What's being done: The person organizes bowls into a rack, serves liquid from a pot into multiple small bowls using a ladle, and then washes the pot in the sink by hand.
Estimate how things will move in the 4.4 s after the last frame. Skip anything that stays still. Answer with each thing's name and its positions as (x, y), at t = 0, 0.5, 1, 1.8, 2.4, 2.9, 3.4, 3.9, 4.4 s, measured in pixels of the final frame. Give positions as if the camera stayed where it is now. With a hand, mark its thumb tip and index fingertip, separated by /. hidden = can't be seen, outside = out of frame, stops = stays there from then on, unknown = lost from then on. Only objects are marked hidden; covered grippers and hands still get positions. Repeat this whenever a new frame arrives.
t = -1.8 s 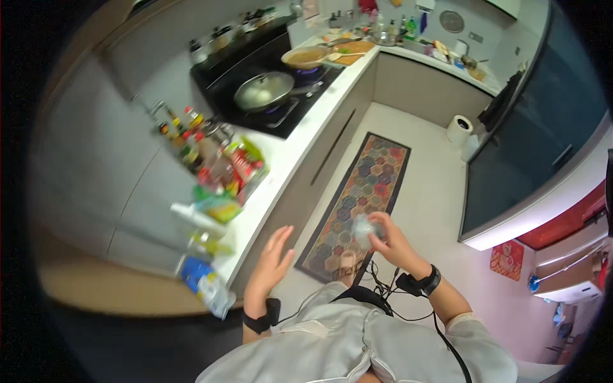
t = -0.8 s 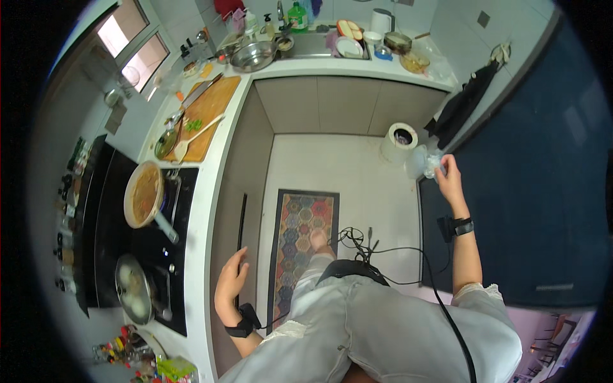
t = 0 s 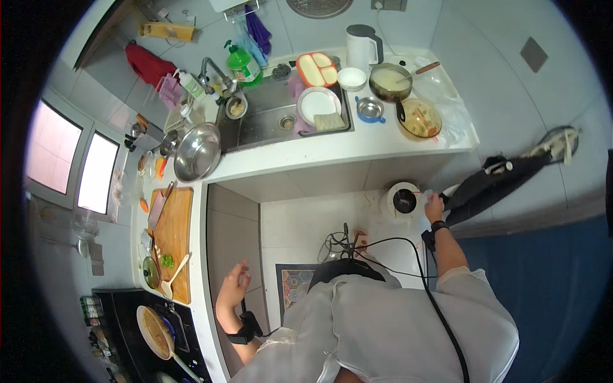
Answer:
crumpled plastic wrap ball: (426, 199) (420, 185) hidden hidden hidden hidden hidden hidden hidden
thin clear plastic bag: (454, 124) (454, 124) (456, 127) (411, 197) (404, 197) (404, 197) (404, 197) (404, 197) hidden
clear scalloped plate: (431, 84) (431, 84) (431, 84) (431, 84) (431, 84) (431, 84) (431, 84) (435, 87) (382, 161)
left hand: (248, 278)/(246, 261) (269, 231)/(269, 216) (279, 214)/(280, 198) (287, 227)/(287, 214) (273, 237)/(270, 221) (220, 245)/(216, 228) (267, 228)/(267, 216) (296, 229)/(294, 216) (252, 276)/(231, 250)
right hand: (426, 204)/(431, 200) (425, 189)/(427, 184) (448, 134)/(458, 119) (409, 211)/(419, 204) (418, 189)/(424, 182) (433, 157)/(435, 157) (448, 113)/(449, 120) (451, 107)/(459, 104) (424, 88)/(431, 80)

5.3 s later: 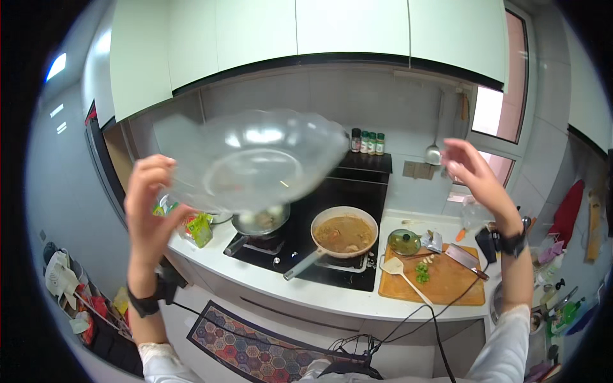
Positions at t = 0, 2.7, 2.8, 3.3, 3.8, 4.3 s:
left hand: (197, 208)/(171, 183) (165, 198)/(170, 164) (215, 218)/(214, 197) (367, 307)/(383, 303) (463, 332)/(468, 329) (483, 313)/(475, 311)
right hand: (452, 164)/(446, 145) (389, 167)/(373, 145) (415, 224)/(404, 208) outside/(470, 373) outside outside

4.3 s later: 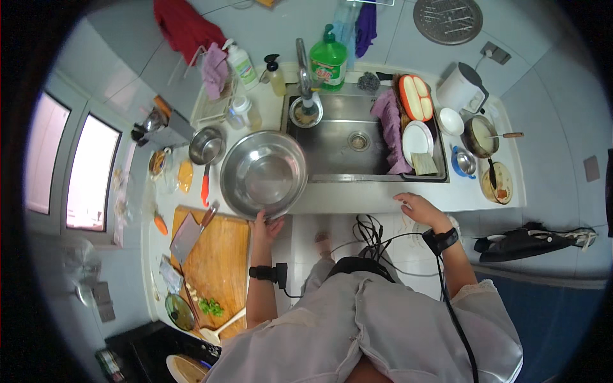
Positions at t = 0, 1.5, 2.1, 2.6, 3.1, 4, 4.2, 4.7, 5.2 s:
large steel basin: (263, 175) (352, 142) (347, 142) stops
white plate with pink rim: (417, 143) (432, 139) (392, 167) (356, 232) (331, 301) (346, 351) (340, 356) (339, 357) (334, 358)
grey dish rack drawer: hidden hidden hidden (285, 361) (285, 361) (285, 361) (285, 361) (284, 352) (308, 354)
left hand: (264, 210)/(260, 211) (349, 148)/(348, 157) (351, 174)/(367, 169) (313, 239)/(325, 228) (301, 347)/(306, 347) (289, 357)/(290, 354) (285, 356)/(286, 352) (284, 352)/(285, 353) (305, 354)/(305, 352)
right hand: (404, 208)/(397, 199) (437, 174)/(439, 168) (423, 157)/(414, 151) (375, 207)/(362, 201) (352, 288)/(346, 276) (366, 345)/(364, 335) (358, 354)/(360, 344) (357, 354)/(358, 345) (354, 354)/(351, 344)

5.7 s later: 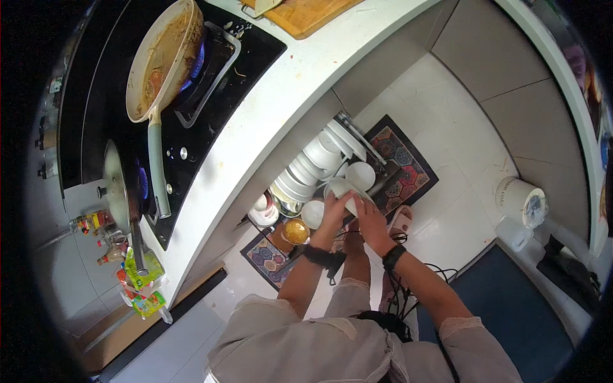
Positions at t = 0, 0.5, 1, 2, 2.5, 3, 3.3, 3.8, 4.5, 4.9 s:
white plate with pink rim: (347, 195) (329, 158) (323, 152) (329, 151) (329, 151) (329, 151) (329, 151) hidden hidden hidden
white bowl with red floral pattern: (313, 214) (313, 214) (313, 214) (325, 217) (318, 222) (441, 212) (504, 270) (503, 249) (591, 156) (596, 149)
small white bowl: (360, 176) (360, 176) (360, 179) (361, 180) (356, 193) (529, 211) (536, 260) (537, 270) (584, 255) hidden
left hand: (350, 191)/(348, 187) (321, 162)/(316, 160) (321, 156)/(315, 156) (318, 209)/(319, 207) (303, 220)/(302, 215) (397, 192)/(396, 198) (437, 227)/(441, 242) (411, 202)/(437, 211) (556, 139)/(548, 134) (585, 130)/(577, 129)
right hand: (362, 216)/(358, 195) (348, 228)/(344, 208) (368, 194)/(369, 187) (364, 176)/(366, 176) (370, 190)/(374, 183) (520, 218)/(513, 213) (525, 260)/(520, 254) (524, 267)/(521, 260) (570, 260)/(567, 255) (603, 254)/(600, 250)

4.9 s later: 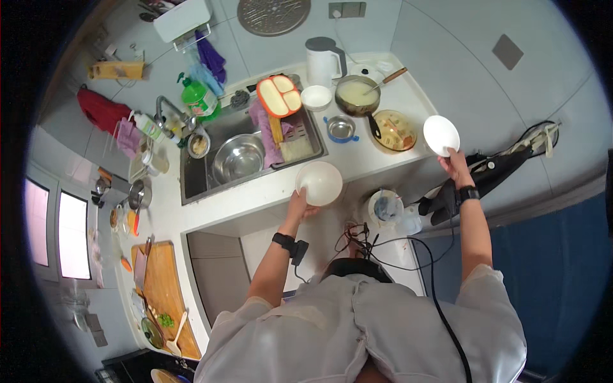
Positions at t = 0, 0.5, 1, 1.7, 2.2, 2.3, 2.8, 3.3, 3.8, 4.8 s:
white bowl with red floral pattern: (319, 183) (330, 166) (337, 162) (360, 155) (370, 137) stops
small white bowl: (442, 135) (413, 109) (401, 98) stops
amber glass bowl: (393, 131) (393, 131) (393, 131) (433, 120) (396, 88) (361, 81) (269, 161) (162, 194) (155, 208) (160, 195)
left hand: (304, 187)/(306, 187) (316, 168)/(317, 175) (327, 166)/(322, 169) (357, 170)/(348, 158) (366, 136)/(355, 132) (360, 125)/(338, 111) (266, 172)/(286, 169) (170, 215)/(176, 207) (165, 225)/(169, 220) (379, 151)/(363, 152)
right hand: (448, 148)/(445, 147) (417, 123)/(415, 125) (407, 130)/(415, 130) (447, 156)/(444, 157) (432, 121)/(429, 120) (406, 122)/(402, 121) (307, 145)/(310, 154) (197, 169)/(203, 159) (233, 155)/(230, 147) (410, 73)/(410, 78)

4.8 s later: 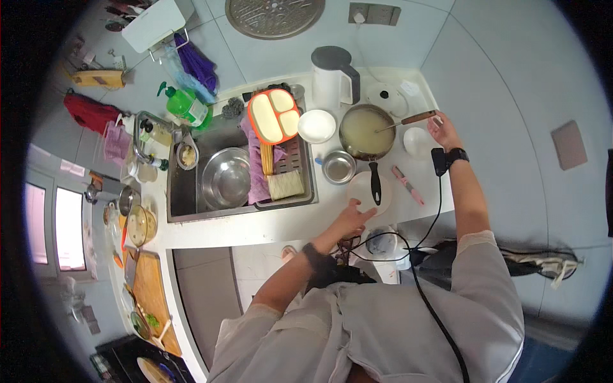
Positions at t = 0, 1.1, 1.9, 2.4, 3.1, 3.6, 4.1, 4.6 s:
white bowl with red floral pattern: (369, 192) (372, 193) (372, 193) (378, 185) (383, 178) stops
ladle with wooden handle: (399, 123) (399, 131) (396, 143) (400, 134) (389, 150) (394, 146) stops
small steel bowl with blue handles: (338, 167) (338, 167) (338, 167) (338, 167) (339, 173) (337, 182) (337, 182) (338, 172)
left hand: (375, 211)/(359, 202) (333, 172)/(325, 161) (322, 180)/(312, 177) (373, 199)/(372, 194) (333, 183)/(318, 172) (319, 165)/(315, 162) (299, 144)/(296, 143) (331, 181)/(317, 170)
right hand: (437, 110)/(436, 114) (420, 174)/(416, 161) (420, 165)/(414, 155) (419, 169)/(415, 155) (403, 151)/(402, 153) (399, 171)/(397, 163) (395, 149)/(393, 147) (406, 144)/(402, 144)

